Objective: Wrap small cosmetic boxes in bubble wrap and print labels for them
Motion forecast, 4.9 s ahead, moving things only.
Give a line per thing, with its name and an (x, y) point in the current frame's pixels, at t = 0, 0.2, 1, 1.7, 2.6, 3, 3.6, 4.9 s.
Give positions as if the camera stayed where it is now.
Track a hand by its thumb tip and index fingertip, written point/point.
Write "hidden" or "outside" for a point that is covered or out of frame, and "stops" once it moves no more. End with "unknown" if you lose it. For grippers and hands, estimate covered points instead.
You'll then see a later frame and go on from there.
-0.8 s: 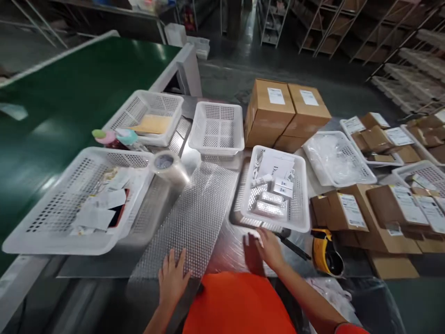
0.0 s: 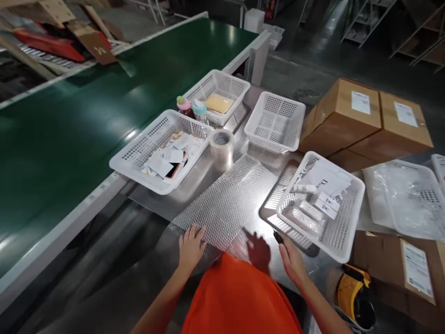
black utility knife: (281, 243) (248, 213) (217, 206) (213, 209) (260, 163) (270, 176) (239, 206) (301, 263)
left hand: (200, 240)/(203, 227) (200, 236)/(199, 223) (201, 232)/(194, 216) (200, 232)/(194, 217) (200, 233)/(194, 218) (202, 232)/(194, 217) (205, 229)/(193, 212) (205, 232)/(197, 215)
right hand: (279, 244)/(274, 235) (248, 215)/(249, 214) (209, 215)/(216, 208) (205, 218)/(212, 211) (255, 167)/(262, 165) (262, 168)/(270, 172) (237, 204)/(240, 208) (313, 232)/(310, 228)

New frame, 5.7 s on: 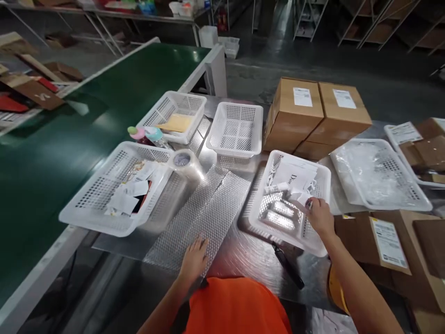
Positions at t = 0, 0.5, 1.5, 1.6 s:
small white cosmetic box: (300, 200) (235, 245) (220, 242) (224, 211)
left hand: (203, 255)/(205, 240) (217, 265)/(219, 227) (218, 262)/(202, 229) (208, 253)/(205, 229)
right hand: (306, 207)/(307, 201) (246, 250)/(239, 235) (217, 246)/(220, 227) (222, 223)/(230, 202)

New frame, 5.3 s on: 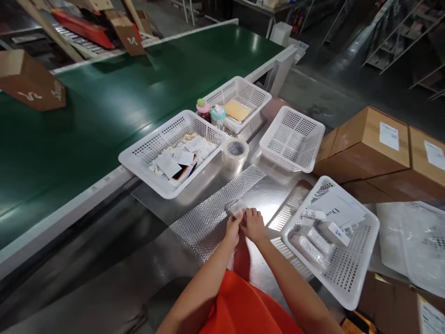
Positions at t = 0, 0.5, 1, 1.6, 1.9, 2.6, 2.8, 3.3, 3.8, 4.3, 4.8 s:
clear bubble wrap sheet: (233, 213) (236, 210) (227, 217) (215, 226) (211, 233) (224, 223) (227, 224) (232, 230) stops
black utility knife: (297, 290) (297, 290) (297, 290) (297, 290) (297, 290) (297, 290) (297, 290) (296, 286) (226, 241) (223, 234) (252, 273)
small white cosmetic box: (238, 209) (241, 206) (233, 213) (220, 223) (216, 229) (231, 217) (234, 219) (238, 224) stops
right hand: (242, 221)/(244, 213) (246, 219)/(249, 210) (236, 225)/(235, 219) (229, 237)/(227, 228) (214, 247)/(211, 236) (234, 232)/(235, 217) (235, 236)/(240, 223) (297, 295)/(301, 291) (227, 247)/(227, 247) (224, 240)/(226, 240) (255, 280)/(254, 279)

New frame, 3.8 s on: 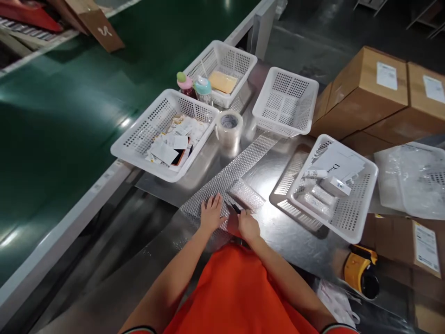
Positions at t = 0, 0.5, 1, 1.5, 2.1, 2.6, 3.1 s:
clear bubble wrap sheet: (242, 199) (242, 199) (242, 199) (242, 199) (237, 196) (242, 193) (254, 194)
black utility knife: (238, 211) (233, 206) (266, 233) (307, 245) stops
small white cosmetic box: (247, 195) (247, 195) (247, 195) (247, 195) (241, 191) (245, 191) (257, 192)
narrow bubble wrap strip: (226, 178) (226, 178) (226, 178) (226, 178) (226, 178) (229, 170) (229, 168)
left hand: (223, 215)/(223, 197) (223, 215)/(223, 196) (224, 215)/(223, 196) (223, 207)/(220, 194) (225, 207)/(231, 182) (225, 206)/(229, 181) (225, 206)/(228, 181)
right hand: (239, 215)/(240, 216) (236, 210)/(237, 210) (270, 238)/(269, 238) (270, 216)/(276, 207) (242, 200)/(246, 181) (248, 200)/(252, 182) (258, 201)/(266, 184)

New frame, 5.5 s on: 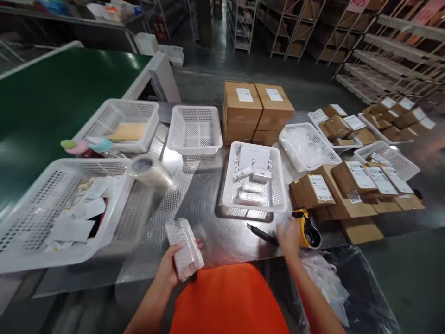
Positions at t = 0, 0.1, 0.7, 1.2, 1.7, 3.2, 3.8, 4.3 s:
clear bubble wrap sheet: (184, 248) (185, 246) (201, 246) (198, 251) (200, 255) (193, 256) (180, 262) (177, 263)
small white cosmetic box: (186, 249) (186, 247) (201, 246) (198, 251) (200, 255) (193, 256) (181, 262) (177, 263)
yellow tape dispenser: (307, 229) (303, 230) (241, 253) (230, 247) (229, 250) (221, 248) (237, 243) (235, 242)
left hand: (186, 243)/(196, 238) (185, 243)/(194, 238) (204, 242)/(202, 234) (201, 243)/(203, 234) (198, 244)/(202, 241) (195, 249)/(196, 242) (172, 259)/(191, 250) (166, 261)/(184, 255)

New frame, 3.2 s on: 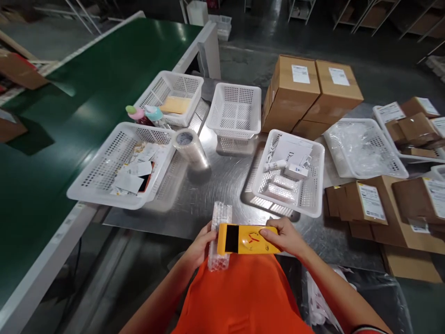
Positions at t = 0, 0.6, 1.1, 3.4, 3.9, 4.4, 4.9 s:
clear bubble wrap sheet: (220, 236) (212, 240) (210, 241) (212, 235) (211, 236) (216, 239) (215, 223)
small white cosmetic box: (220, 236) (213, 241) (211, 241) (212, 235) (211, 236) (216, 239) (215, 223)
yellow tape dispenser: (249, 238) (267, 239) (265, 237) (253, 233) (260, 231) (267, 219) (354, 246)
left hand: (224, 231)/(223, 224) (207, 237)/(221, 232) (202, 237)/(217, 235) (205, 228)/(216, 227) (202, 228)/(210, 228) (203, 228)/(214, 216) (206, 208)/(219, 211)
right hand: (258, 229)/(274, 239) (284, 228)/(287, 232) (282, 228)/(286, 229) (270, 222)/(278, 226) (268, 222)/(285, 228) (268, 215)/(283, 226) (340, 253)/(342, 259)

